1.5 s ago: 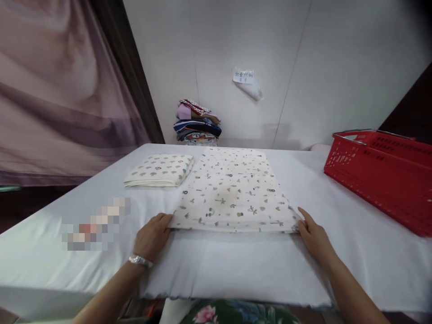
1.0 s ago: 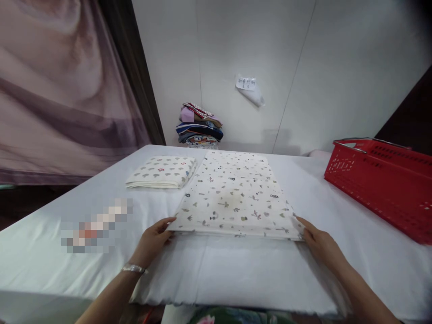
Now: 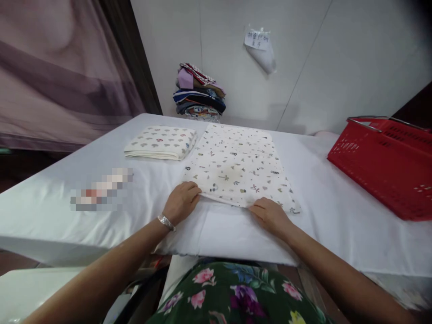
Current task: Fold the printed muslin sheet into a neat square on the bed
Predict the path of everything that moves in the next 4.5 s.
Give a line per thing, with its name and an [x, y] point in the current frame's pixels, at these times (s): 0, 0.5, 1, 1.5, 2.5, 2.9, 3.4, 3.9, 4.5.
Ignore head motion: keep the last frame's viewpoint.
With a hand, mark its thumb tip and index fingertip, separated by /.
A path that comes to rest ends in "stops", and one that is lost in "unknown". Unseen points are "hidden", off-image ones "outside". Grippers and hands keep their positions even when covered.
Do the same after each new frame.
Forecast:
left hand: [199, 195]/[201, 194] [196, 191]/[198, 193] [216, 210]/[221, 208] [209, 207]/[212, 208] [210, 206]/[214, 205] [209, 210]/[212, 211] [208, 213]/[211, 215] [207, 214]/[209, 216] [186, 207]/[190, 209]
right hand: [253, 210]/[251, 213] [247, 207]/[246, 209] [247, 207]/[247, 211] [248, 210]/[247, 216] [243, 213]/[241, 215] [244, 214]/[243, 216] [225, 212]/[221, 214] [222, 221]/[219, 213] [227, 211]/[220, 209]

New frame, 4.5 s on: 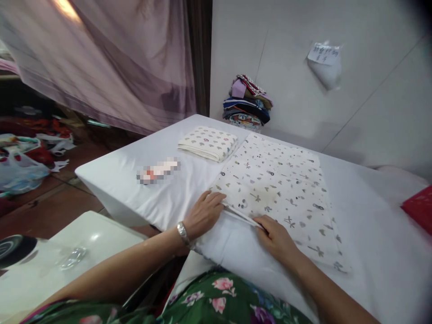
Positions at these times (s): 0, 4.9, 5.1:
white muslin sheet with small plant print: [278, 187] [265, 177] [266, 178]
left hand: [219, 210]/[221, 212] [230, 187]/[231, 173] [234, 185]/[233, 172]
right hand: [258, 228]/[250, 223] [295, 159]/[298, 157] [295, 172]/[297, 167]

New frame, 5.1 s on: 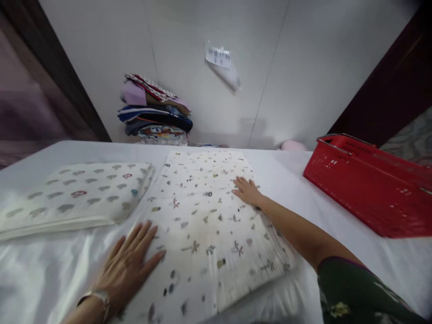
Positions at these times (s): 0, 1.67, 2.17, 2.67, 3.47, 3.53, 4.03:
white muslin sheet with small plant print: [208, 205] [205, 214] [204, 215] [209, 222] [210, 223] [209, 225] [207, 217]
right hand: [233, 187]/[234, 178] [299, 260]/[300, 261] [294, 265]/[299, 267] [305, 264]/[312, 267] [308, 277]/[309, 275] [302, 268]/[301, 259] [233, 215]/[233, 198]

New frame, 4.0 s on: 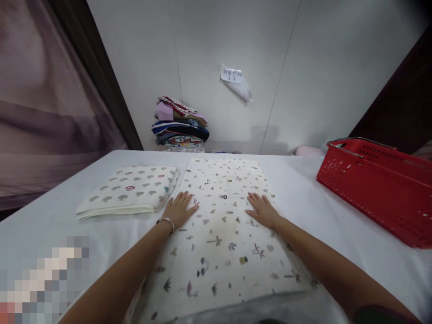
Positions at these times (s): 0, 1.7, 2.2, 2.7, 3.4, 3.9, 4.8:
white muslin sheet with small plant print: [223, 212] [225, 216] [225, 217] [226, 216] [228, 217] [231, 213] [230, 225]
right hand: [246, 211]/[245, 197] [321, 276]/[303, 258] [316, 277]/[304, 256] [316, 279]/[302, 264] [311, 277]/[297, 261] [311, 259]/[306, 243] [340, 286]/[329, 273]

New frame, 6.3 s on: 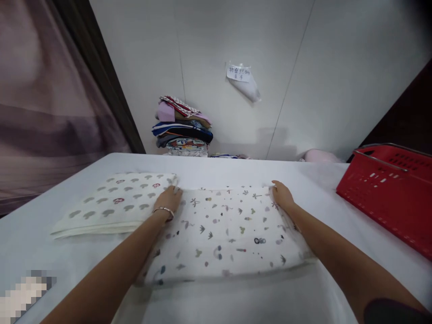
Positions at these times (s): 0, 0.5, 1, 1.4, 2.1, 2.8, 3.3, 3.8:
white muslin sheet with small plant print: [227, 229] [228, 230] [228, 230] [228, 224] [223, 222] [223, 220] [226, 225] [226, 231]
left hand: [181, 190]/[177, 189] [207, 193]/[208, 192] [206, 193]/[208, 193] [207, 186]/[208, 188] [217, 200]/[214, 189] [217, 199]/[215, 188] [192, 209]/[187, 198] [161, 250]/[156, 243]
right hand: [275, 188]/[272, 182] [255, 191]/[250, 188] [255, 190]/[253, 192] [253, 185]/[252, 187] [251, 190]/[251, 182] [272, 237]/[273, 215] [318, 237]/[311, 231] [316, 257]/[309, 243]

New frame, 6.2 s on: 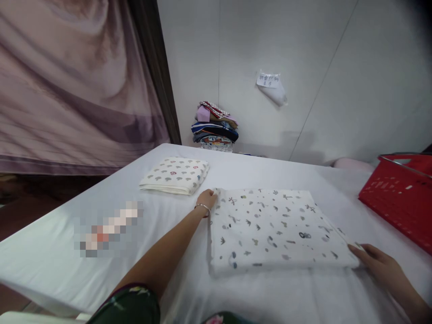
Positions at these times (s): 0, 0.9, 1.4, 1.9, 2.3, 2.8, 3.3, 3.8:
white muslin sheet with small plant print: [273, 227] [256, 227] [253, 225] [253, 225] [254, 222] [265, 220] [275, 222] [273, 226]
left hand: [216, 195]/[215, 195] [220, 190]/[214, 186] unknown
right hand: [352, 244]/[355, 249] [317, 210]/[320, 206] [308, 199]/[312, 202] [302, 192]/[308, 193] [300, 188]/[305, 186] [286, 205]/[286, 194] [259, 239]/[254, 219] [236, 265]/[229, 242]

